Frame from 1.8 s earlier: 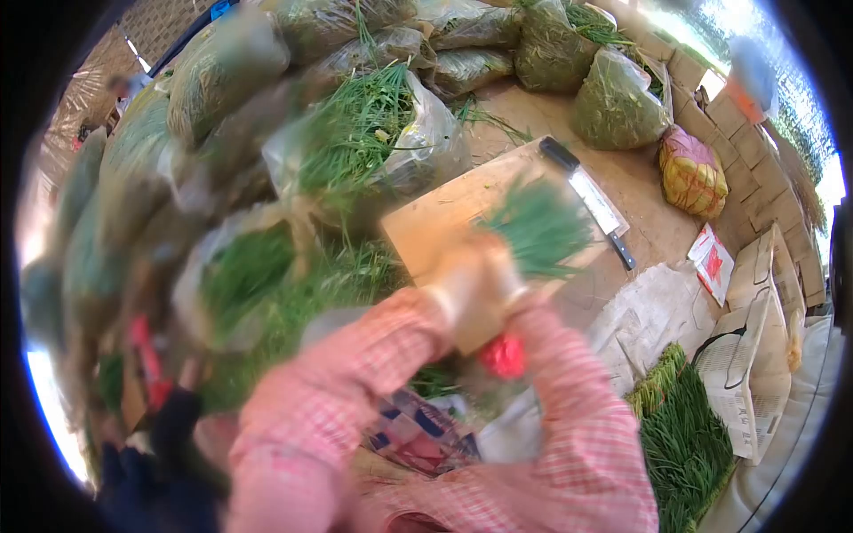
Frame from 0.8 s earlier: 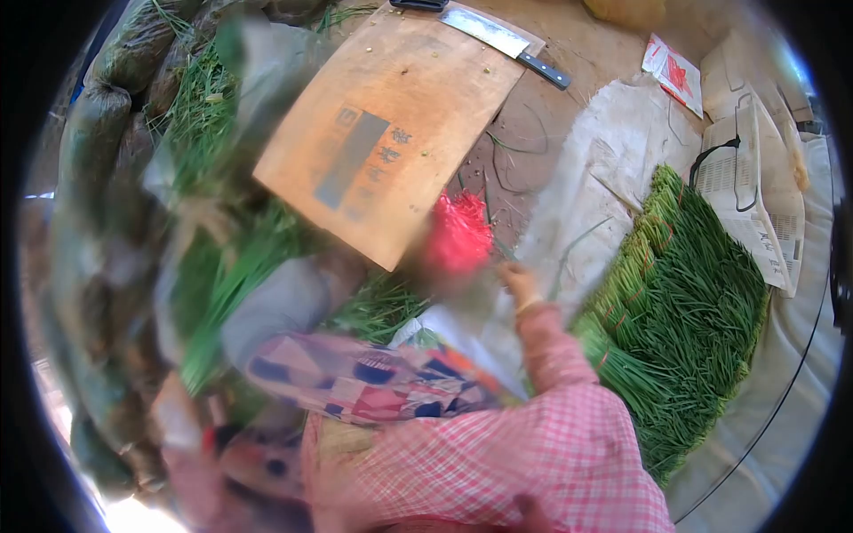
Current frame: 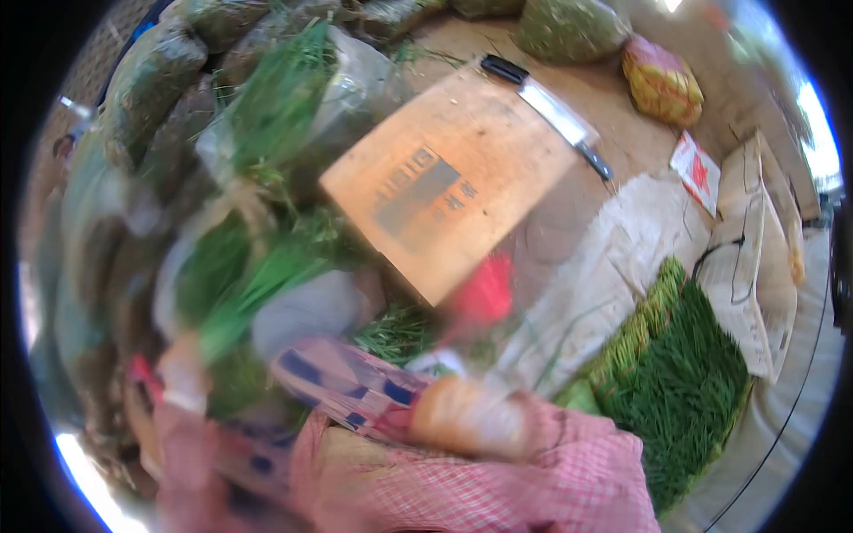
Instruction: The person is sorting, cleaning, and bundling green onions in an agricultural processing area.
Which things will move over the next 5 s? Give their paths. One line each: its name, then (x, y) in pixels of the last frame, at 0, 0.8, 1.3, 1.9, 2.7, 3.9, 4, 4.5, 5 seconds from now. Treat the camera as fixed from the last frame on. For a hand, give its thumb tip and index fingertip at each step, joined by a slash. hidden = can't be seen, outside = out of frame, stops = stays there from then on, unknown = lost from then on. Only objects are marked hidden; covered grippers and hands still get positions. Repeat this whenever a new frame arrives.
bunch of green onions: (260, 293) (232, 282) hidden (462, 134) hidden hidden hidden hidden (513, 178)
bunch of green onions: hidden hidden hidden hidden (187, 311) (201, 335) (198, 340) (203, 354) (227, 351)
red plastic tie string: hidden (449, 165) (382, 200) stops
left hand: (199, 352)/(198, 352) (161, 317)/(164, 316) unknown
right hand: (434, 417)/(440, 411) (498, 113)/(503, 97) unknown

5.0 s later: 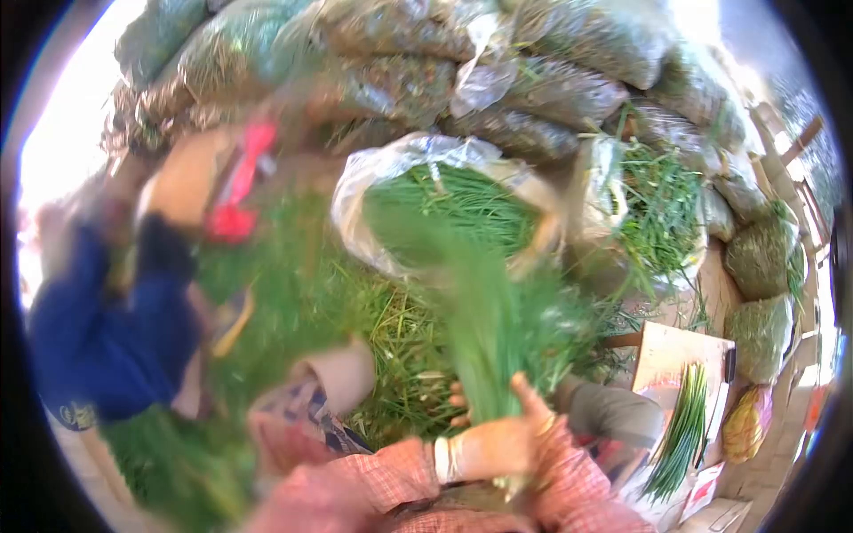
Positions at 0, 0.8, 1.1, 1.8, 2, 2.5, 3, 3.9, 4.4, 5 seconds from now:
bunch of green onions: (488, 353) (494, 468) (494, 473) (507, 513) (445, 531) (372, 481) (379, 457) (351, 420) (347, 399) (335, 450)
left hand: (515, 461)/(514, 459) (461, 457)/(495, 406) (453, 410)/(461, 412) (568, 492)/(555, 473) outside (219, 461)/(245, 484) (253, 465)/(281, 473) (248, 462)/(262, 454) (258, 447)/(257, 436) (224, 474)/(245, 491)
right hand: (468, 396)/(479, 402) (510, 510)/(498, 496) (516, 503)/(497, 482) (610, 485)/(669, 411) (441, 498)/(456, 442) (473, 459)/(473, 443) (496, 412)/(499, 406) (410, 492)/(404, 487) (547, 419)/(542, 413) (395, 428)/(385, 417)

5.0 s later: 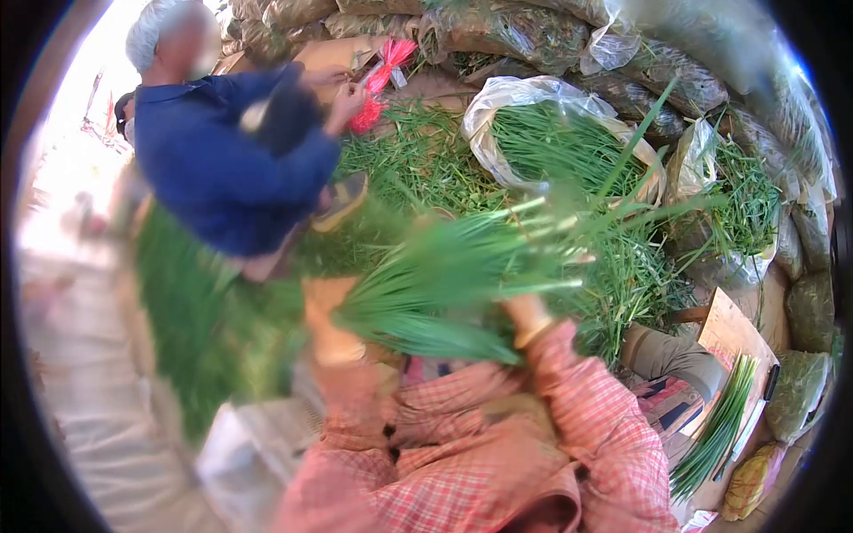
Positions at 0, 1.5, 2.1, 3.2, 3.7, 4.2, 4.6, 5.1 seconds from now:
bunch of green onions: (440, 280) (418, 334) (412, 287) (426, 290) (442, 302) (447, 300) (455, 296) (459, 308)
left hand: (304, 279)/(316, 307) (265, 317)/(285, 340) (248, 252)/(263, 285) (343, 299)/(333, 294) (324, 287)/(334, 303) (324, 293)/(327, 292) (325, 297)/(344, 298) (317, 285)/(328, 312)
right hand: (490, 297)/(482, 286) (538, 311)/(548, 268) (697, 198)/(686, 207) (505, 321)/(510, 310) (628, 318)/(632, 312) (649, 270)/(644, 275) (540, 286)/(531, 286) (715, 328)/(708, 315)

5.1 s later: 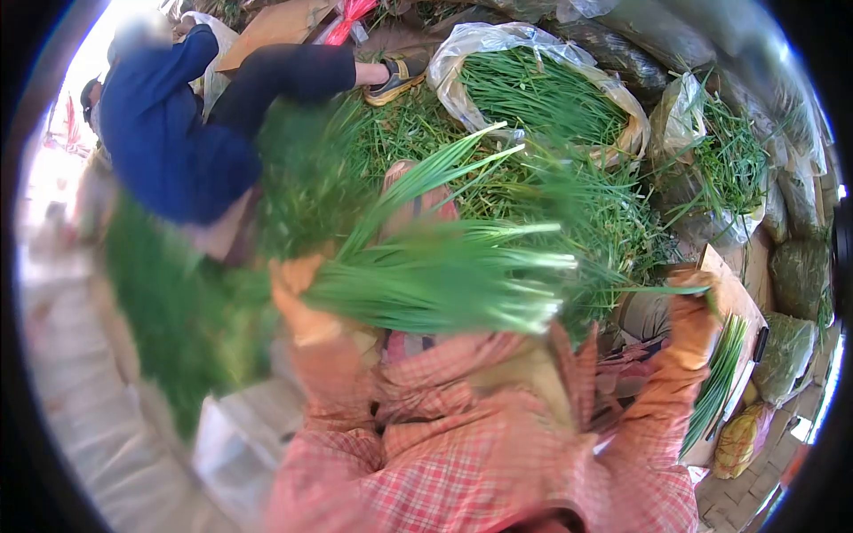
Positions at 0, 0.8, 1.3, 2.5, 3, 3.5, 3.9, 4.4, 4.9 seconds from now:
bunch of green onions: (433, 270) (417, 279) (388, 292) (410, 266) (531, 162) (383, 253) (384, 274) (394, 274) (399, 272)
left hand: (272, 260)/(288, 289) (266, 269)/(281, 292) (246, 299)/(272, 329) (187, 191)/(228, 264) outside/(207, 50) (265, 305)/(263, 302) (273, 319)/(286, 319) (298, 322)/(305, 313) (318, 316)/(314, 308)
right hand: (715, 289)/(707, 275) (638, 258)/(637, 261) (438, 281)/(446, 277) (648, 199)/(648, 205) (628, 212)/(633, 192) (545, 267)/(539, 275) (539, 255)/(539, 254) (500, 252)/(499, 249) (523, 242)/(535, 225)

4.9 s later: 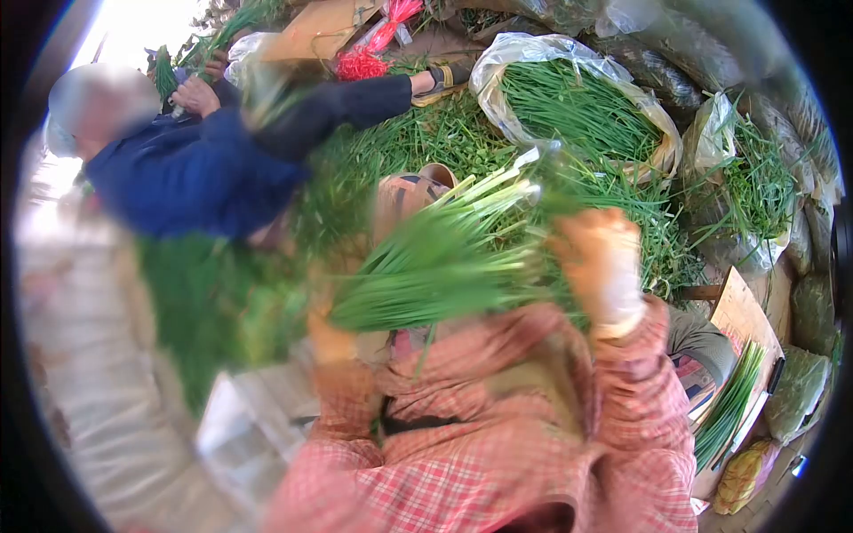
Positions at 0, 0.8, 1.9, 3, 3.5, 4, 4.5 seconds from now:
bunch of green onions: (429, 266) (441, 264) (431, 267) (446, 268) (565, 314) (749, 288) (622, 315)
left hand: (346, 300)/(343, 292) (366, 298)/(364, 283) (334, 295)/(365, 280) (324, 304)/(349, 289) (496, 477)/(513, 469) (613, 445)/(647, 415) (655, 292)/(664, 247)
right hand: (552, 242)/(564, 226) (557, 208)/(565, 189) (486, 229)/(498, 209) (525, 366)/(525, 345) (622, 288)/(518, 272) (724, 367)/(708, 331) (576, 378)/(640, 326)

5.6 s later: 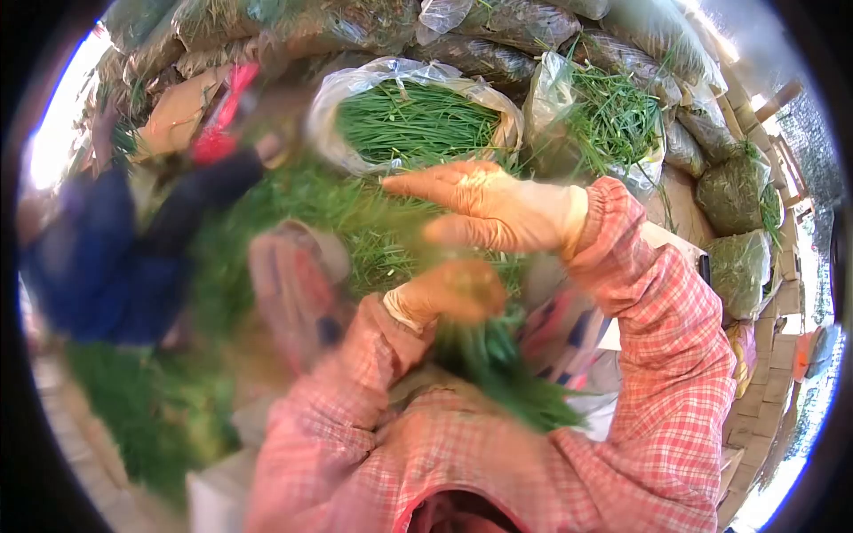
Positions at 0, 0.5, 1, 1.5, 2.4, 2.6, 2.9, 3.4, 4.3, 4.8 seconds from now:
bunch of green onions: (490, 353) (412, 183) (486, 253) (533, 206) (451, 212) (435, 210) (422, 206) (420, 232) (413, 138) hidden
left hand: (480, 316)/(499, 294) (175, 102)/(211, 118) (500, 392)/(500, 385) (484, 355)/(477, 307) (462, 348)/(463, 339) (458, 340)/(451, 345) (446, 337)/(447, 328) (436, 320)/(446, 317) (403, 281)/(390, 256) (684, 329)/(689, 326)
right hand: (429, 269)/(399, 235) (654, 155)/(634, 105) (517, 288)/(446, 293) (499, 308)/(477, 270) (507, 228)/(515, 205) (477, 191)/(468, 144) (500, 221)/(500, 221) (593, 274)/(595, 273) (471, 360)/(464, 331) (700, 387)/(754, 278)

